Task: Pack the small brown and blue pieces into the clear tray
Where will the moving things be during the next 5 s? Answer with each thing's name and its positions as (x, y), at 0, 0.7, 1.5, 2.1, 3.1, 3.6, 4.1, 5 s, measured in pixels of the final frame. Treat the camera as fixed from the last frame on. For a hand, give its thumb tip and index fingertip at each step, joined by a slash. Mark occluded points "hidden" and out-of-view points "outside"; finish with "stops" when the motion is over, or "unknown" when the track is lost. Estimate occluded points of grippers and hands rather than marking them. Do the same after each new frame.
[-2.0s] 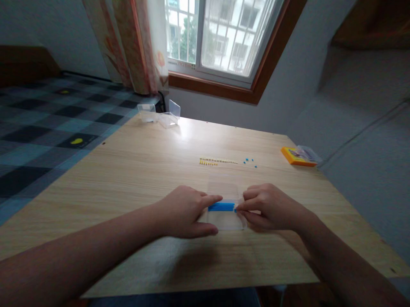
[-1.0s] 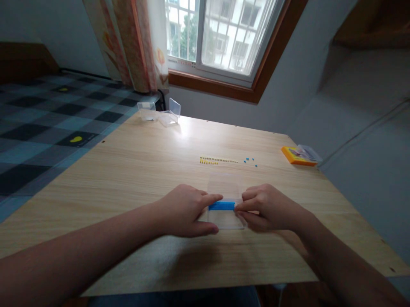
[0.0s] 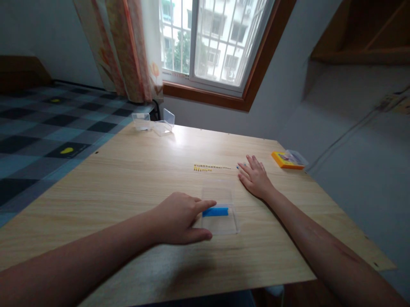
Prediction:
small blue piece: (238, 168) (243, 178) (227, 219) (226, 223) (229, 211) stops
right hand: (240, 175)/(237, 166) (246, 178)/(242, 177) (231, 222)/(228, 224) (237, 222)/(230, 226) (236, 216)/(235, 221) (236, 215)/(239, 221) (235, 215)/(237, 221) (240, 172)/(239, 163)

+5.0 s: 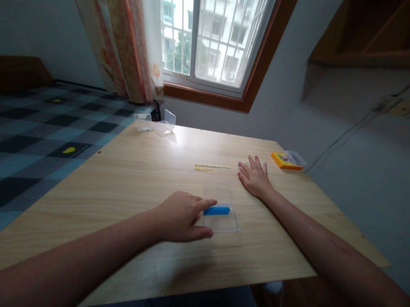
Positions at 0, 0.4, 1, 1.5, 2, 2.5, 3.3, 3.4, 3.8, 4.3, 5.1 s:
small blue piece: hidden hidden (238, 176) (230, 213) (224, 221) (229, 217) (231, 209) (231, 209) (230, 209) (230, 210) (230, 213)
right hand: (240, 173)/(239, 164) (239, 172)/(238, 163) (240, 177)/(238, 178) (237, 212)/(232, 216) (228, 220)/(225, 226) (237, 221)/(235, 227) (234, 211)/(238, 217) (234, 211)/(239, 218) stops

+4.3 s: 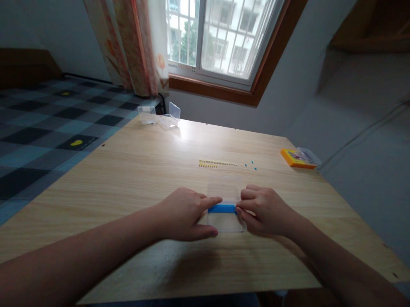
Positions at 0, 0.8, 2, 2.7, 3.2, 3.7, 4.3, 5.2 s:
right hand: (239, 211)/(246, 218) (241, 211)/(247, 219) (242, 211)/(244, 219) (241, 214)/(242, 221) (266, 167)/(259, 164) (257, 167)/(253, 158) (253, 171)/(248, 164) (252, 173)/(250, 174)

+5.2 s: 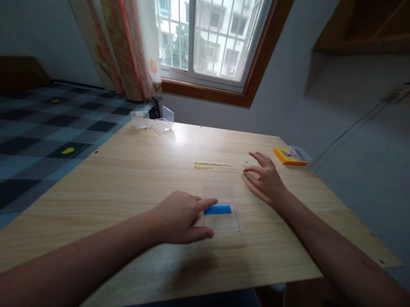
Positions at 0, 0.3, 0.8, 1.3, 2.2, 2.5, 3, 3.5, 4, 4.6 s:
small blue piece: (243, 173) (231, 210) (224, 221) (224, 222) (233, 213) (233, 214) (232, 211) stops
right hand: (246, 173)/(244, 174) (236, 209)/(232, 210) (230, 221)/(225, 224) (236, 225)/(227, 229) (238, 215)/(244, 223) (237, 217)/(245, 224) (235, 212)/(241, 219) (235, 211)/(242, 220) (238, 208)/(246, 217) (238, 212)/(244, 220)

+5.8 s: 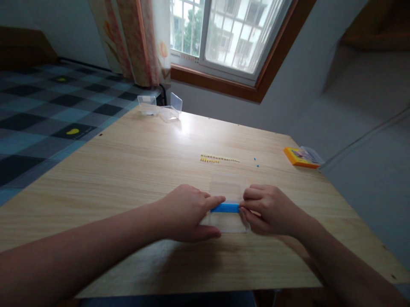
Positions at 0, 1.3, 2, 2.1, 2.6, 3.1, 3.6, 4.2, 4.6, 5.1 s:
small blue piece: (255, 159) (255, 159) (255, 159) (256, 159) (269, 167) (273, 172) (245, 216) (240, 221) (239, 222) (244, 214)
left hand: (216, 235)/(223, 200) (216, 234)/(222, 200) (214, 233)/(223, 201) (214, 233)/(223, 201) (215, 233)/(223, 202) (214, 214)/(222, 203) (199, 188)/(201, 205) (198, 207)/(197, 218) (212, 207)/(216, 210) (220, 238)/(222, 205)
right hand: (244, 210)/(250, 219) (261, 182)/(253, 185) (258, 161)/(251, 158) (257, 162)/(251, 160) (268, 168)/(264, 169) (270, 174)/(267, 175) (240, 220)/(237, 224) (240, 221)/(236, 226) (243, 228)/(237, 232) (247, 219)/(255, 229)

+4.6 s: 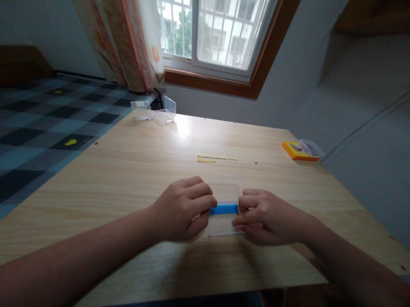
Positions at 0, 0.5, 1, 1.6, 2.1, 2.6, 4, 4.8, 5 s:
small blue piece: (233, 223) (239, 215) (238, 206) stops
left hand: (208, 209)/(213, 212) (220, 239)/(220, 206) stops
right hand: (242, 228)/(237, 232) (246, 219)/(255, 228) (243, 210)/(250, 218) (242, 209)/(251, 217) (243, 209)/(250, 217) (244, 212)/(250, 220) (244, 212)/(248, 218) (243, 211)/(246, 217) (247, 203)/(245, 207)

